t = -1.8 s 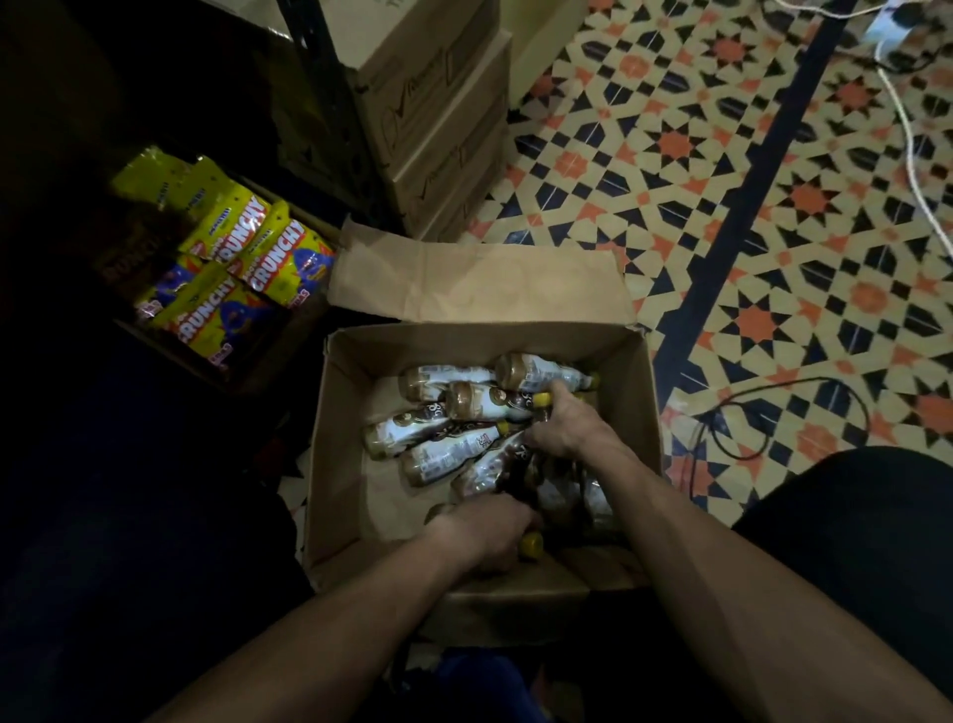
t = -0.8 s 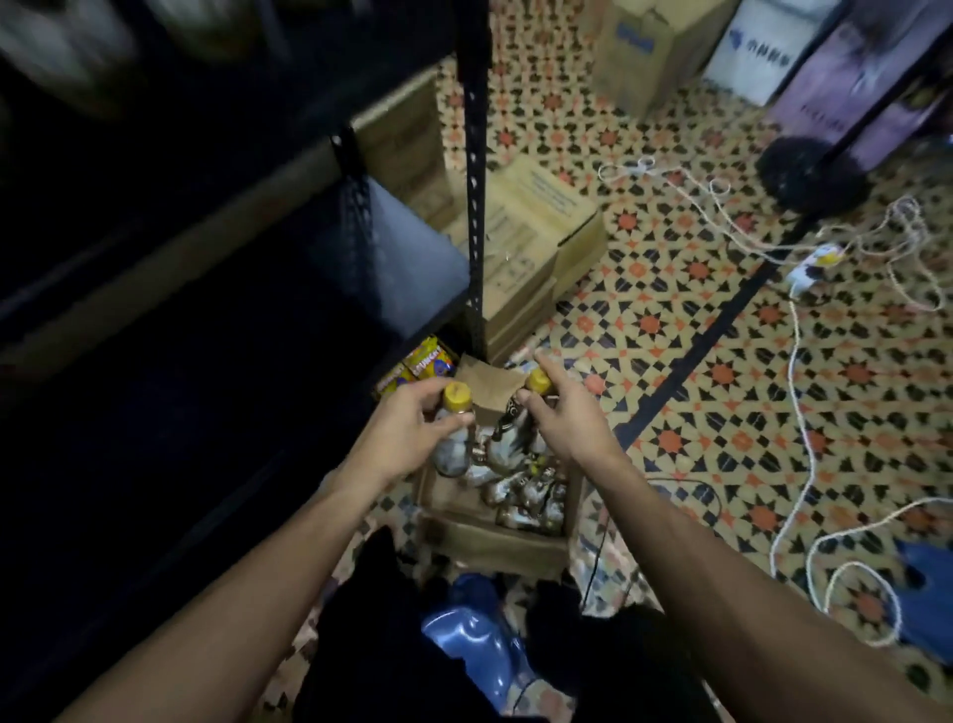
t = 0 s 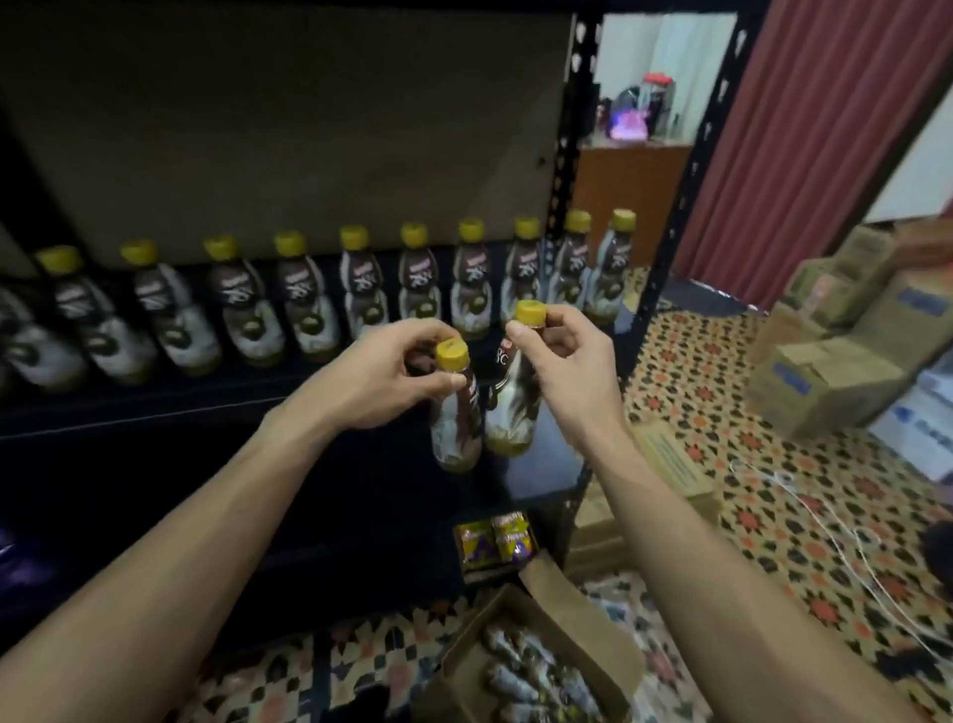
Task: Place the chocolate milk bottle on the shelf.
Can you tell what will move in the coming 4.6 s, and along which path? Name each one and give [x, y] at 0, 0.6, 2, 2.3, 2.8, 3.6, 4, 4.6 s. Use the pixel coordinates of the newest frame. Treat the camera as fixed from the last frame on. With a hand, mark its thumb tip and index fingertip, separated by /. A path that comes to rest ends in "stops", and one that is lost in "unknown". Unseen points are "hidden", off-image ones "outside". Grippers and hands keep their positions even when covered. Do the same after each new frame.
yellow-capped chocolate milk bottle: [456, 408] [35, 164] outside outside outside outside outside outside
yellow-capped chocolate milk bottle: [515, 383] [200, 152] [49, 246] [53, 246] [32, 258] [0, 259] outside outside
left hand: [465, 380]/[466, 358] [62, 112]/[61, 68] [16, 244]/[30, 235] [34, 258]/[50, 232] outside outside outside [127, 181]/[126, 155]
right hand: [511, 323]/[518, 319] [243, 33]/[271, 93] [51, 240]/[88, 223] [59, 244]/[100, 232] [48, 239]/[64, 235] [5, 245]/[33, 239] outside/[26, 230] [172, 194]/[197, 196]

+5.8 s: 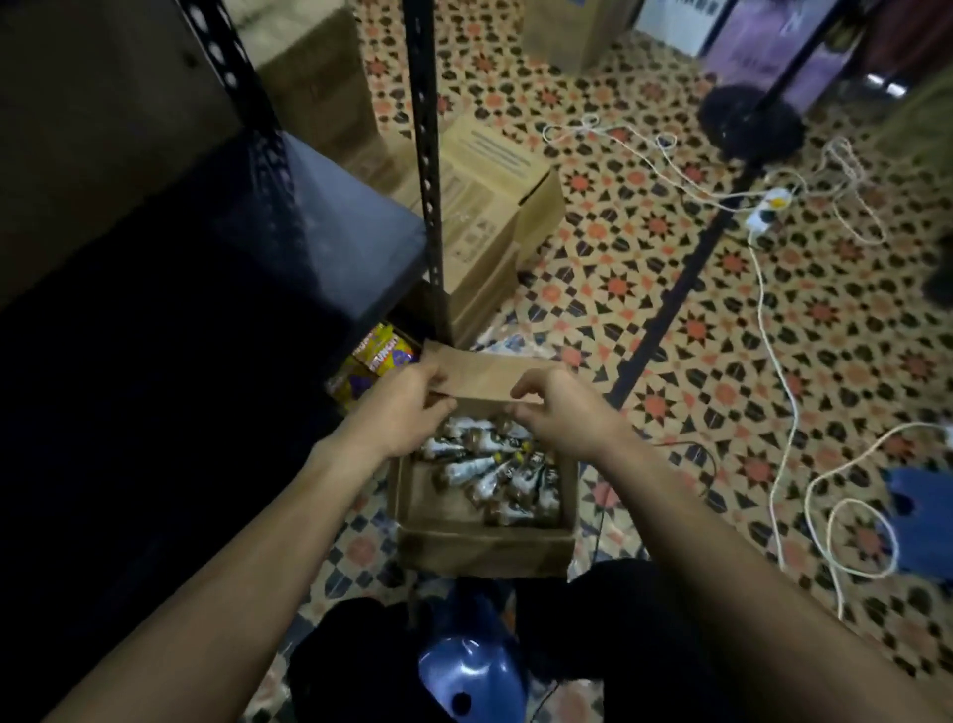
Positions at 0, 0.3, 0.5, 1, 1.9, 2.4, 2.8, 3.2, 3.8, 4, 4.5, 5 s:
yellow-capped chocolate milk bottle: [466, 471] [466, 471] [466, 471] [472, 468] [458, 481] [450, 476] [429, 462] [341, 410] hidden hidden hidden hidden
yellow-capped chocolate milk bottle: [526, 477] [526, 477] [526, 477] [516, 477] [520, 477] [514, 460] [511, 439] [530, 372] hidden hidden hidden hidden
left hand: [451, 403]/[444, 384] [462, 433]/[454, 421] [461, 453]/[460, 442] [457, 483]/[452, 455] [471, 473]/[468, 460] [465, 456]/[460, 448] [448, 413]/[442, 414] [356, 291]/[328, 226] unknown
right hand: [507, 404]/[512, 400] [507, 446]/[517, 440] [505, 465]/[515, 467] [518, 465]/[543, 444] [531, 447]/[551, 437] [514, 434]/[521, 428] [502, 389]/[504, 383] [471, 274]/[464, 252] unknown

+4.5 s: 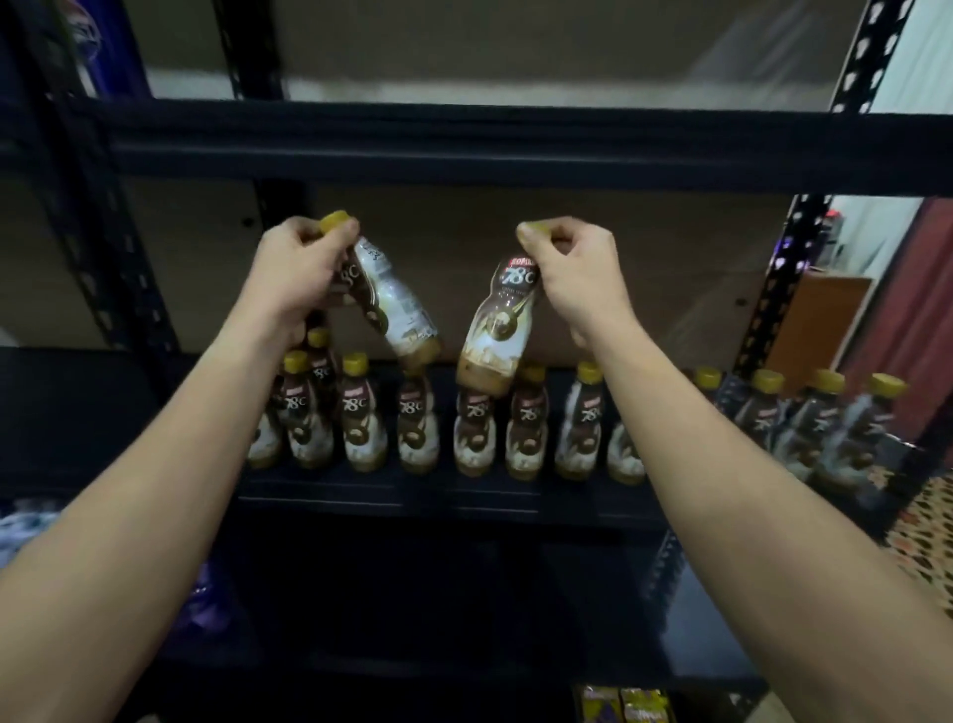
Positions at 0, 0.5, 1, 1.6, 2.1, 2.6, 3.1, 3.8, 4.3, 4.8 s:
yellow-capped chocolate milk bottle: [384, 298] [354, 283] [366, 339] [371, 357] [365, 357] [359, 357] [376, 366] stops
yellow-capped chocolate milk bottle: [503, 316] [441, 287] [433, 352] [431, 362] [420, 363] stops
left hand: [355, 218]/[347, 231] [354, 244]/[353, 245] [399, 317]/[372, 316] [396, 350]/[379, 332] [377, 349]/[375, 335] [374, 349]/[372, 334] [428, 295]/[424, 286] [738, 540]/[738, 533] outside outside
right hand: [520, 225]/[521, 240] [464, 234]/[466, 236] [416, 328]/[424, 318] [422, 350]/[426, 330] [414, 349]/[418, 340] [412, 350]/[417, 338] [479, 299]/[475, 294] [799, 544]/[781, 534] outside outside

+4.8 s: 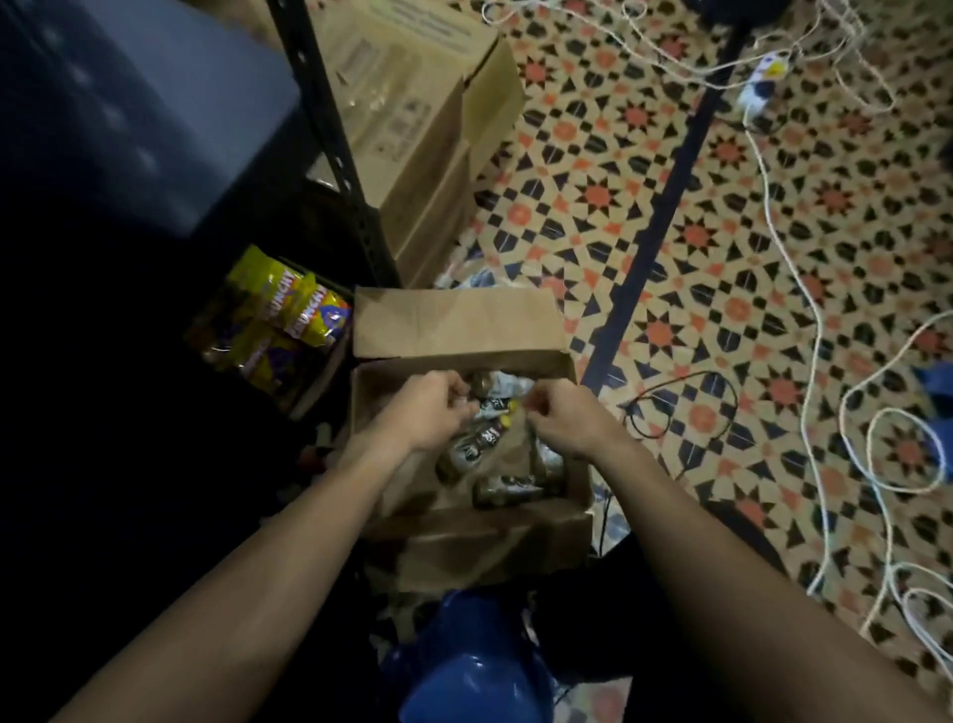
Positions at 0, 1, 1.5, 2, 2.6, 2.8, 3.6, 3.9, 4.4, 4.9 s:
yellow-capped chocolate milk bottle: [472, 447] [462, 463] [466, 456] [454, 443] [298, 362] hidden hidden hidden hidden hidden
yellow-capped chocolate milk bottle: [546, 458] [527, 436] [533, 432] [535, 424] [616, 271] hidden hidden hidden hidden hidden
left hand: [478, 405]/[466, 401] [452, 483]/[442, 472] [480, 456]/[468, 431] [473, 433]/[463, 418] [313, 177]/[324, 211] unknown
right hand: [528, 411]/[525, 410] [514, 431]/[537, 418] [517, 414]/[529, 404] [507, 393]/[511, 386] [488, 135]/[466, 125] unknown

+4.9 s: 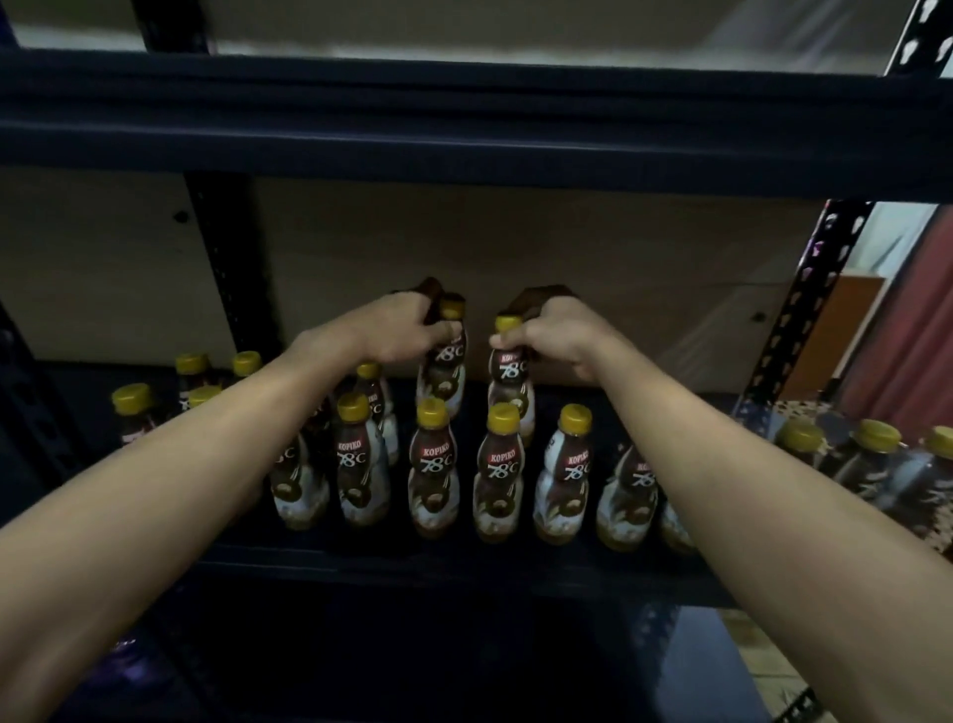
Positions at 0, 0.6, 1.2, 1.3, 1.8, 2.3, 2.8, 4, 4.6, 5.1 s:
yellow-capped chocolate milk bottle: [445, 358] [438, 392] [429, 390] [429, 391] [429, 391] [430, 392] [431, 390] [431, 390] [431, 390] hidden
yellow-capped chocolate milk bottle: [509, 370] [480, 402] [481, 402] [481, 403] [484, 401] [482, 403] [483, 406] [483, 406] [483, 406] hidden
left hand: [461, 323]/[437, 333] [449, 381]/[432, 369] [439, 391]/[433, 377] [441, 387]/[438, 377] [441, 384]/[433, 372] [445, 384]/[437, 366] [389, 377]/[389, 345] [400, 362]/[394, 316] [679, 478]/[666, 444] outside
right hand: [492, 338]/[515, 338] [477, 397]/[484, 381] [484, 395]/[482, 385] [484, 393]/[480, 383] [488, 383]/[483, 370] [485, 383]/[484, 370] [444, 364]/[450, 339] [465, 348]/[473, 332] [728, 470]/[724, 461] outside

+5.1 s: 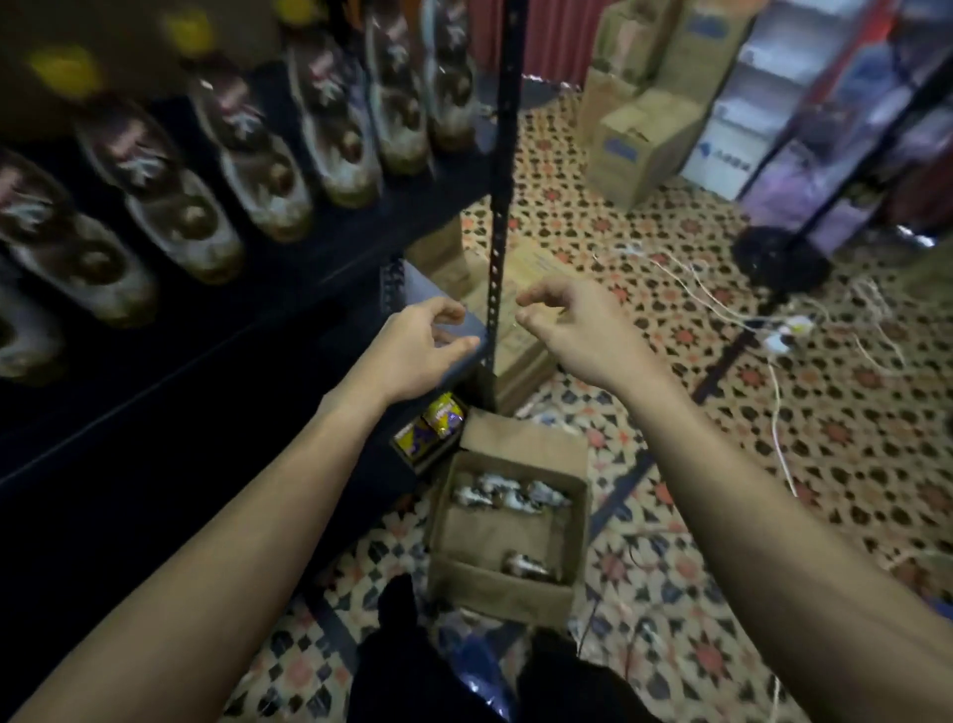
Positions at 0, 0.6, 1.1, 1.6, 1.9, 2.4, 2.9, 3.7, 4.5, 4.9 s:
yellow-capped chocolate milk bottle: [518, 502] [518, 502] [518, 502] [518, 502] [520, 516] [529, 522] [520, 492] [611, 353] [257, 32] outside
yellow-capped chocolate milk bottle: [527, 566] [527, 566] [527, 566] [524, 562] [524, 563] [523, 552] [542, 520] [604, 380] [438, 31] outside
left hand: [477, 341]/[466, 316] [511, 457]/[505, 446] [520, 505]/[521, 491] [501, 504]/[515, 493] [522, 518]/[529, 508] [533, 546]/[532, 540] [527, 498]/[530, 491] [575, 348]/[573, 343] outside unknown
right hand: [521, 310]/[517, 305] [543, 463]/[545, 461] [546, 528]/[551, 528] [543, 573]/[542, 568] [543, 570]/[546, 563] [538, 558]/[543, 553] [550, 523]/[553, 510] [602, 373]/[610, 358] outside outside

